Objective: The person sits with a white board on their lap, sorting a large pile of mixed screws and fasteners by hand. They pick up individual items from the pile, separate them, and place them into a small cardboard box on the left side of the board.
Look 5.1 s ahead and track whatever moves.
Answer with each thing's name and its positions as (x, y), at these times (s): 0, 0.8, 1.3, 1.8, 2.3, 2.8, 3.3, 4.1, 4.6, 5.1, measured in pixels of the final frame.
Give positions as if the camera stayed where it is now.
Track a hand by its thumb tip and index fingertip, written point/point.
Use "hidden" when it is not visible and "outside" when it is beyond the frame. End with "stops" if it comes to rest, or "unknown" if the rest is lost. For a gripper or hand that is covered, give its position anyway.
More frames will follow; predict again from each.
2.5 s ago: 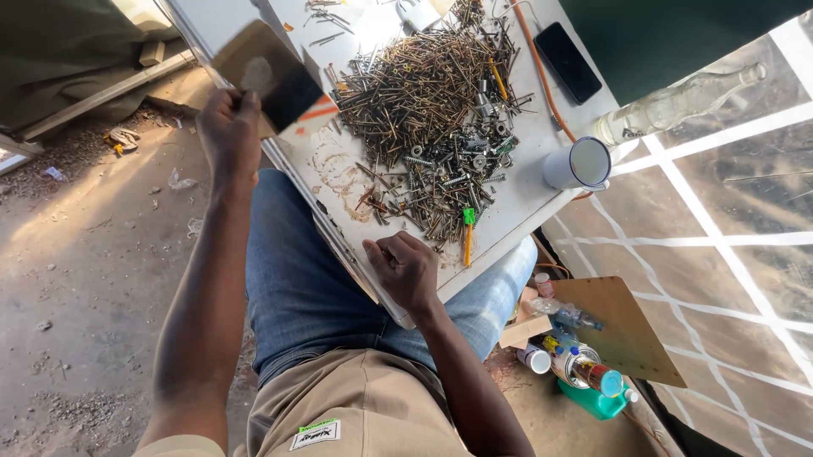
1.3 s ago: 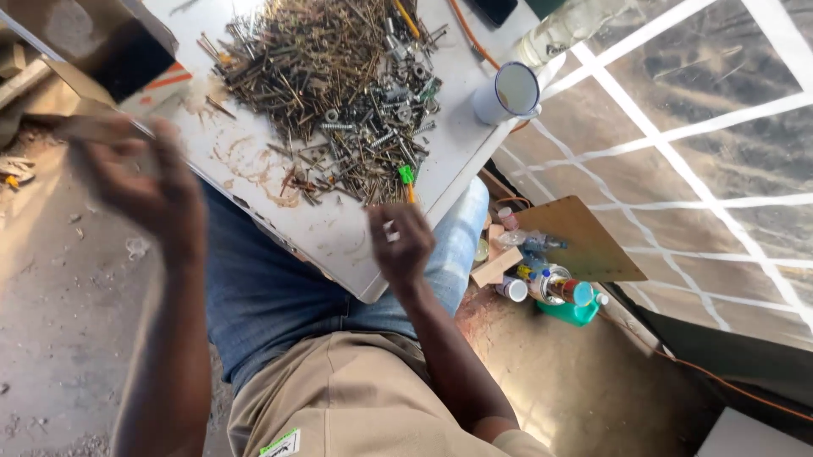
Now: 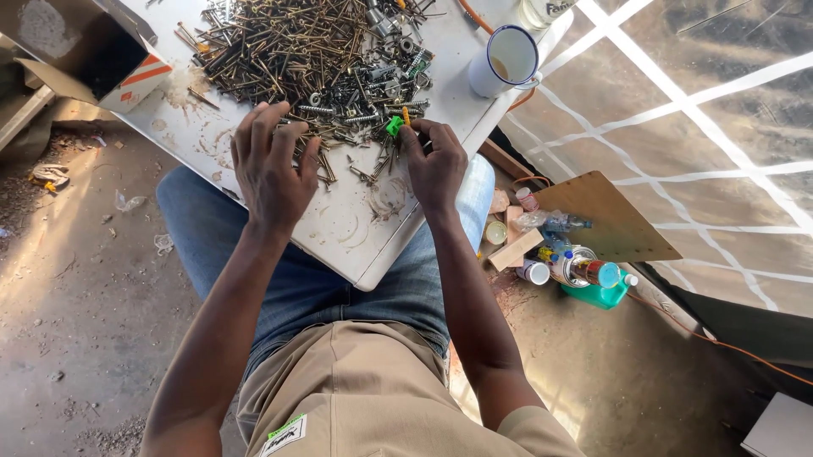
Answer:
left hand: (315, 135)/(306, 127) (307, 151)/(306, 149) (299, 149)/(296, 146) (297, 151)/(293, 147) (297, 150)/(294, 148) (290, 152)/(287, 147) (290, 165)/(296, 154) (285, 167)/(291, 167) stops
right hand: (405, 125)/(412, 123) (341, 197)/(341, 192) (344, 164)/(344, 160) (376, 149)/(376, 146) (349, 175)/(351, 165) (344, 153)/(346, 150) (319, 144)/(324, 140) (312, 143)/(321, 143) (347, 127)/(335, 127) (329, 113)/(311, 127)

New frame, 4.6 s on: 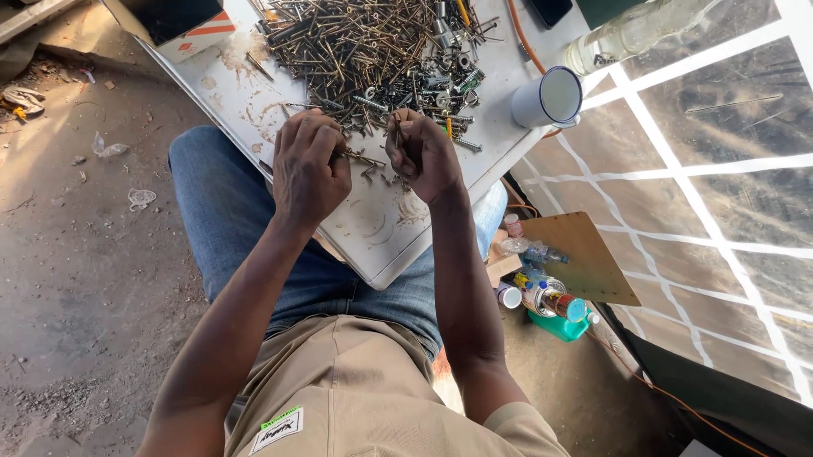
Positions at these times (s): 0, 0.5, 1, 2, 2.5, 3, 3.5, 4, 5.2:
small green plastic piece: (439, 135) (439, 135) (439, 135) (376, 173) stops
left hand: (331, 153)/(338, 155) (332, 154)/(339, 154) (348, 154)/(357, 150) (357, 159)/(364, 149) (361, 151)/(363, 148) (354, 156)/(356, 156) (355, 155)/(355, 157) (358, 144)/(356, 147) (339, 132)/(340, 134)
right hand: (405, 127)/(390, 125) (397, 112)/(370, 120) (461, 124)/(459, 121) (382, 157)/(380, 141) (407, 157)/(407, 148) (411, 141)/(409, 131) (398, 151)/(396, 145) (402, 161)/(404, 157) (356, 189)/(350, 170)

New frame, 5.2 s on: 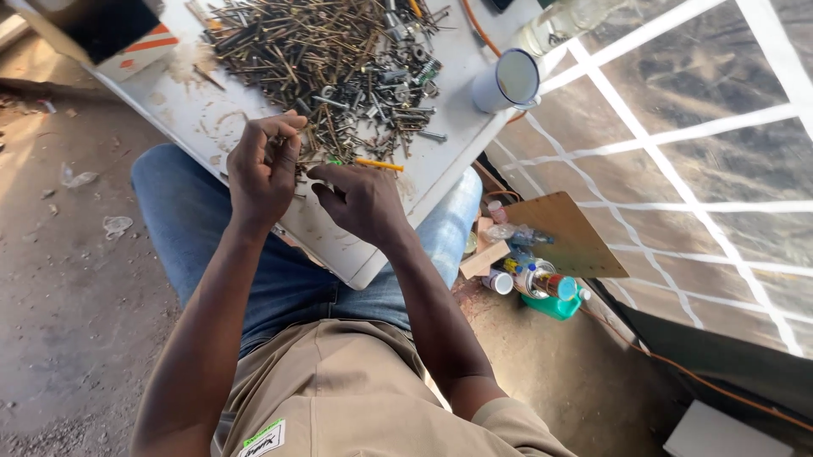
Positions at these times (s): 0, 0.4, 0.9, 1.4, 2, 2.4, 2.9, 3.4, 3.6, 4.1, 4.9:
short yellow pencil: (379, 165) (372, 157) (352, 172) (352, 172) (352, 172) (352, 172) (352, 172) (340, 191) (327, 188) stops
small green plastic piece: (334, 163) (334, 163) (334, 163) (334, 163) (334, 163) (334, 163) (334, 163) (329, 185) (317, 183) stops
left hand: (291, 133)/(291, 135) (325, 147)/(326, 126) (327, 148)/(328, 132) (325, 148)/(327, 136) (323, 148)/(326, 138) (322, 145)/(325, 137) (320, 147)/(326, 141) (354, 186)/(344, 169) (345, 180)/(335, 167) (326, 187)/(340, 153) (333, 182)/(340, 151)
right hand: (319, 190)/(309, 172) (384, 178)/(388, 171) (378, 156)/(385, 156) (418, 125)/(423, 122) (411, 143)/(410, 140) (383, 164)/(383, 154) (370, 163)/(368, 152) (384, 147)/(388, 130) (380, 153)/(379, 138) (386, 146)/(385, 133) (383, 131)/(381, 121)

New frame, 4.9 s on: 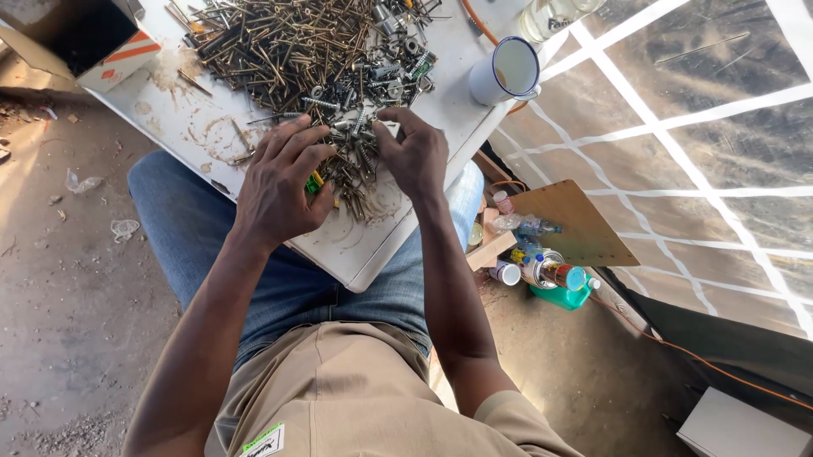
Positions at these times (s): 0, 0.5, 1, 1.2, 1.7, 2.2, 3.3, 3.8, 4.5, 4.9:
left hand: (328, 184)/(335, 152) (328, 184)/(334, 156) (329, 183)/(333, 158) (331, 183)/(333, 157) (331, 181)/(332, 156) (338, 179)/(334, 155) (343, 144)/(341, 134) (363, 114)/(353, 114) (369, 109)/(362, 120) (369, 104)/(373, 107)
right hand: (378, 130)/(377, 119) (363, 132)/(365, 130) (451, 96)/(441, 103) (403, 91)/(406, 78) (395, 118)/(394, 107) (408, 106)/(405, 100) (416, 107)/(421, 109) (434, 96)/(431, 95) (399, 122)/(398, 120) (432, 111)/(430, 108)

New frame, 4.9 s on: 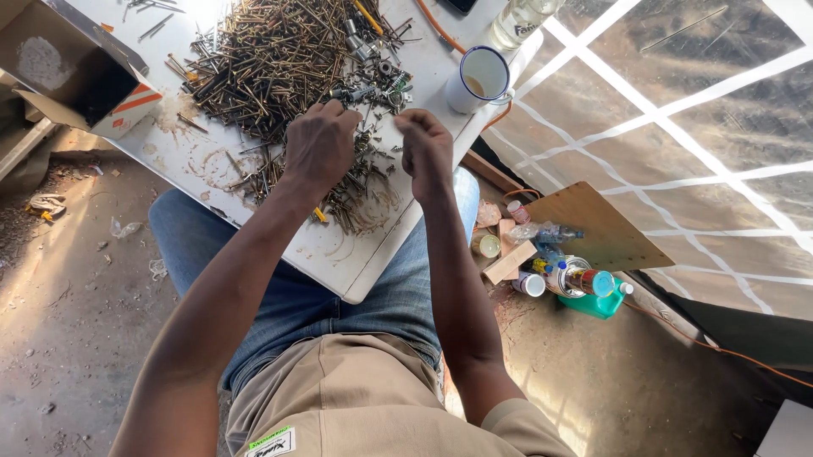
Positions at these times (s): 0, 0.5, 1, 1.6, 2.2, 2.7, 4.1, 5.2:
small cardboard box with orange stripes: (84, 74) (84, 74) (84, 74) (84, 74) (46, 59) (46, 39) (52, 97) (52, 97)
left hand: (347, 125)/(351, 127) (348, 142)/(345, 138) (326, 130)/(322, 125) (311, 169)/(326, 202) outside/(59, 69) (116, 22)/(111, 53) (64, 76)/(71, 89) (309, 57)/(290, 51)
right hand: (397, 122)/(396, 120) (406, 142)/(400, 159) (411, 135)/(398, 146) (297, 185)/(285, 187) (342, 186)/(329, 189) (340, 185)/(328, 198) (345, 176)/(337, 191) (363, 178)/(351, 191)

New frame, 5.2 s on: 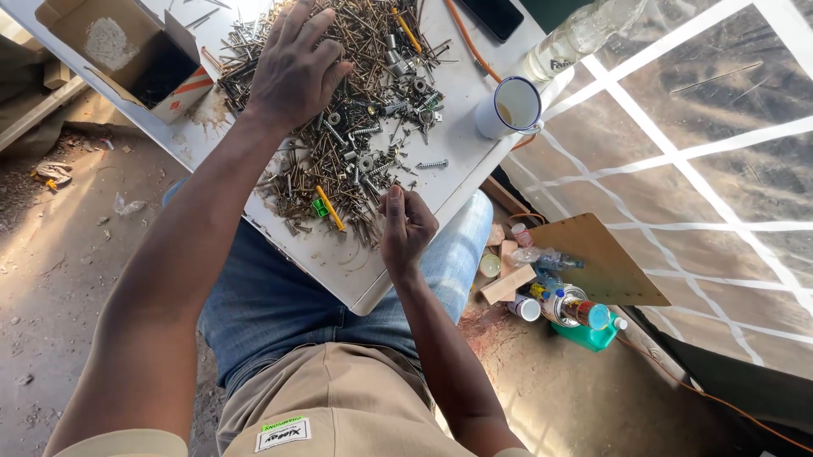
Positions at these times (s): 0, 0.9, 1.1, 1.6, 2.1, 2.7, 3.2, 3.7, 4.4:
short yellow pencil: (330, 207) (330, 169) (331, 162) (340, 169) (344, 170) (322, 146) stops
small green plastic piece: (320, 208) (310, 175) (309, 182) (293, 177) stops
left hand: (352, 65)/(333, 57) (269, 202)/(264, 199) (301, 208)/(278, 198) (284, 151)/(276, 148) (348, 190)/(340, 167) (310, 141)/(302, 131) (271, 160)/(271, 156) (276, 160)/(276, 159) (258, 167)/(263, 155)
right hand: (394, 192)/(379, 203) (328, 175)/(327, 160) (343, 169)/(343, 158) (388, 194)/(393, 190) (393, 181)/(394, 173) (376, 194)/(387, 191) (382, 164)/(386, 163) (346, 200)/(359, 191) (352, 195)/(357, 188)

